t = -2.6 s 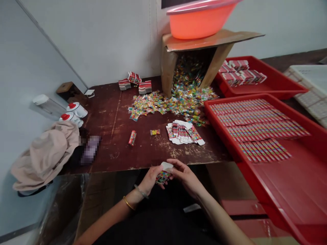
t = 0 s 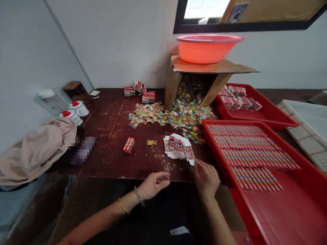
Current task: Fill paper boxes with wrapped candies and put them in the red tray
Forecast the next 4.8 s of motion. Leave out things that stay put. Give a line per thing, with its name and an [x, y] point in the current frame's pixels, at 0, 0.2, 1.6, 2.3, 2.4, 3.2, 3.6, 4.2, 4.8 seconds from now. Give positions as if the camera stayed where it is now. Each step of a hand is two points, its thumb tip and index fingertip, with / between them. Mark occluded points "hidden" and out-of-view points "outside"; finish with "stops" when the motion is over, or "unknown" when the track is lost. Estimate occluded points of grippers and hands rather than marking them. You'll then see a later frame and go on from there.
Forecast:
small colorful paper box: [190, 155] [151, 171] [149, 191] [152, 198] [155, 192] [153, 209] [148, 220] [146, 220] [145, 189]
left hand: [169, 181]/[171, 173] [159, 169]/[158, 156] [154, 207]/[155, 202] [158, 194]/[154, 199] [158, 193]/[156, 188] [155, 206]/[154, 196] [149, 205]/[152, 199] [144, 207]/[154, 213] [142, 179]/[143, 173]
right hand: [191, 168]/[189, 163] [160, 186]/[155, 180] [155, 190]/[153, 190] [157, 190]/[156, 191] [162, 186]/[160, 184] [162, 202]/[161, 203] [155, 211]/[152, 213] [149, 204]/[145, 206] [148, 195]/[147, 188]

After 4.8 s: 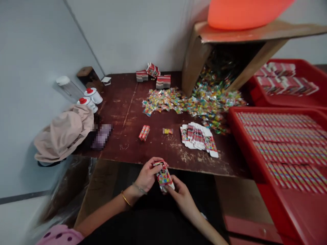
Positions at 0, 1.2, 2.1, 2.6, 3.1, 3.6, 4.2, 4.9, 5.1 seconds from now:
small colorful paper box: [164, 177] [168, 167] [164, 169] [161, 165] [155, 149] [149, 133] stops
small colorful paper box: hidden hidden hidden hidden [210, 145] [210, 145] [200, 156] [182, 184] [185, 191]
yellow wrapped candy: [168, 131] [171, 161] hidden hidden hidden hidden hidden hidden hidden
left hand: [161, 167]/[161, 161] [171, 177]/[174, 165] [169, 162]/[172, 166] [167, 162]/[168, 160] [159, 154]/[160, 145] [141, 141]/[139, 132] [182, 161]/[186, 159] [186, 193]/[185, 190] [189, 201]/[192, 202]
right hand: [167, 182]/[165, 176] [179, 159]/[176, 159] [171, 166]/[166, 164] [167, 163]/[163, 155] [156, 149]/[154, 143] [155, 129]/[155, 126] [204, 167]/[200, 161] [182, 184]/[179, 183] [188, 189]/[184, 189]

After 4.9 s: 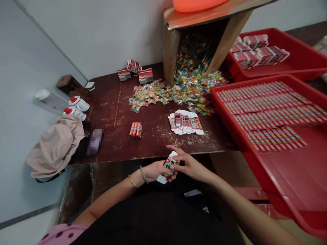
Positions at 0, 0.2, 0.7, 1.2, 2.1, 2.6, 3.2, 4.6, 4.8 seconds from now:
small colorful paper box: [168, 167] [170, 172] [168, 176] [168, 188] [166, 188] [151, 154] [142, 149] [154, 160] [154, 159]
left hand: [175, 175]/[176, 173] [177, 181]/[182, 181] [170, 169]/[165, 158] [168, 180]/[170, 169] [168, 186]/[172, 178] [154, 157]/[157, 154] [144, 149]/[147, 146] [158, 153]/[163, 155] [155, 154]/[162, 155]
right hand: [171, 168]/[169, 168] [175, 171]/[173, 171] [175, 168]/[177, 161] [174, 179]/[172, 181] [169, 189]/[163, 176] [149, 127]/[148, 131] [157, 132]/[156, 131] [159, 155]/[154, 154] [158, 150]/[153, 151]

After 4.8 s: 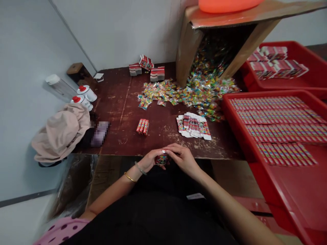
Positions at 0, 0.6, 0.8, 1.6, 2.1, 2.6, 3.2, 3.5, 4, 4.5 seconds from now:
small colorful paper box: [162, 159] [158, 137] [156, 135] [149, 128] stops
small colorful paper box: hidden hidden [205, 129] [172, 150] [179, 170] [176, 169] [176, 182] [175, 190] [171, 189] [168, 180]
left hand: [164, 153]/[169, 155] [154, 147]/[151, 135] [140, 139]/[134, 129] [179, 149]/[181, 144] [187, 183]/[181, 177] [181, 167]/[174, 161] [178, 180]/[174, 172] [172, 183]/[173, 176] [168, 183]/[177, 187] [168, 181]/[171, 169]
right hand: [168, 150]/[162, 150] [157, 133]/[157, 128] unknown

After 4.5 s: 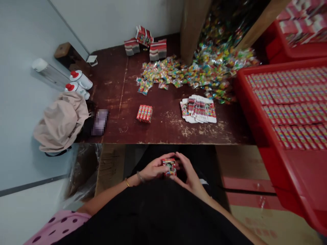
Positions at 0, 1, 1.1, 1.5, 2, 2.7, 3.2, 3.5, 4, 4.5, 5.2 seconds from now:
small colorful paper box: [170, 167] [154, 138] [158, 136] [172, 149] [171, 147] [174, 146] [167, 147] [164, 138] [153, 112] stops
small colorful paper box: hidden hidden hidden hidden hidden hidden hidden hidden hidden [208, 115] [176, 131]
wrapped candy: hidden [166, 123] [170, 133] [176, 141] [174, 139] hidden hidden hidden hidden hidden hidden
left hand: [170, 167]/[174, 155] [149, 131]/[159, 137] [155, 132]/[161, 135] [171, 141]/[177, 146] [169, 136]/[178, 148] [174, 143]/[176, 148] [171, 146]/[174, 145] [169, 143]/[169, 132] [150, 134]/[151, 127] [182, 144]/[185, 141] [182, 128]/[180, 129]
right hand: [173, 173]/[170, 158] [164, 134]/[164, 122] [172, 145]/[169, 135] [180, 141]/[178, 141] [182, 143]/[176, 137] [177, 146]/[174, 142] [175, 142]/[169, 139] [165, 136]/[163, 129] [168, 109]/[168, 105] [209, 130]/[204, 125] [186, 127]/[184, 128]

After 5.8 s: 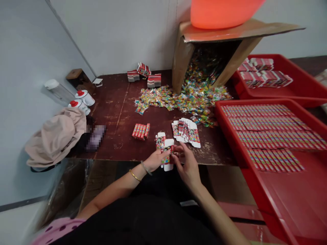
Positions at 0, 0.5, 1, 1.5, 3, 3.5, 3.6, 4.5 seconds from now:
small colorful paper box: [168, 155] [166, 174] [167, 174] [163, 195] [165, 173] [155, 159] [153, 157] [167, 166]
left hand: [172, 151]/[175, 150] [174, 182]/[174, 178] [168, 169]/[165, 159] [162, 179]/[162, 175] [159, 171]/[160, 159] [155, 161]/[158, 155] [152, 156]/[156, 154] [174, 168]/[174, 165]
right hand: [174, 155]/[175, 145] [169, 171]/[169, 172] [173, 171]/[178, 164] [170, 182]/[168, 185] [172, 174]/[169, 170] [168, 108]/[164, 105] [167, 109]/[164, 107] [171, 156]/[168, 157]

